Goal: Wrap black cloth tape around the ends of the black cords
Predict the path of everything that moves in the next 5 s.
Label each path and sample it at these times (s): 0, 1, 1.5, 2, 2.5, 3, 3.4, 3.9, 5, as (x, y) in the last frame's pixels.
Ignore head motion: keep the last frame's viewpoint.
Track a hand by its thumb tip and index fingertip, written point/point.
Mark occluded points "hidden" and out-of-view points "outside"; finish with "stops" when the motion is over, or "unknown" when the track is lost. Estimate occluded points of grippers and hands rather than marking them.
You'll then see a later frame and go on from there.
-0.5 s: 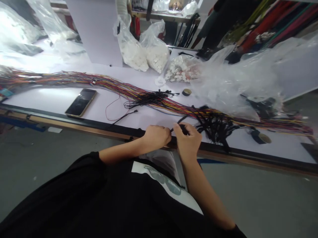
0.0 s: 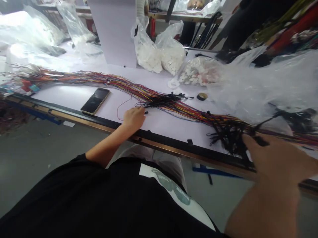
black cloth tape roll: (260, 140) (186, 139) (181, 139) (180, 138) (180, 135) (183, 130) (173, 131) (178, 129) (175, 126)
thin black cord with connector: (139, 114) (177, 134) (180, 129) (182, 135) (183, 137) (180, 142) (185, 141) (181, 138) (184, 138)
left hand: (144, 117)/(143, 114) (174, 136)/(175, 135) (176, 131)/(171, 131) (175, 137)/(176, 137) (179, 138)/(175, 140) (179, 141)/(170, 141) (181, 141)/(176, 140) (177, 138)/(175, 141) (173, 138)/(176, 137)
right hand: (235, 134)/(243, 133) (182, 129)/(181, 134) (179, 138)/(174, 129) (180, 139)/(182, 120) (178, 138)/(177, 124) (181, 142)/(173, 133) (186, 138)/(183, 140) (181, 135)/(180, 135) (186, 137)/(185, 138)

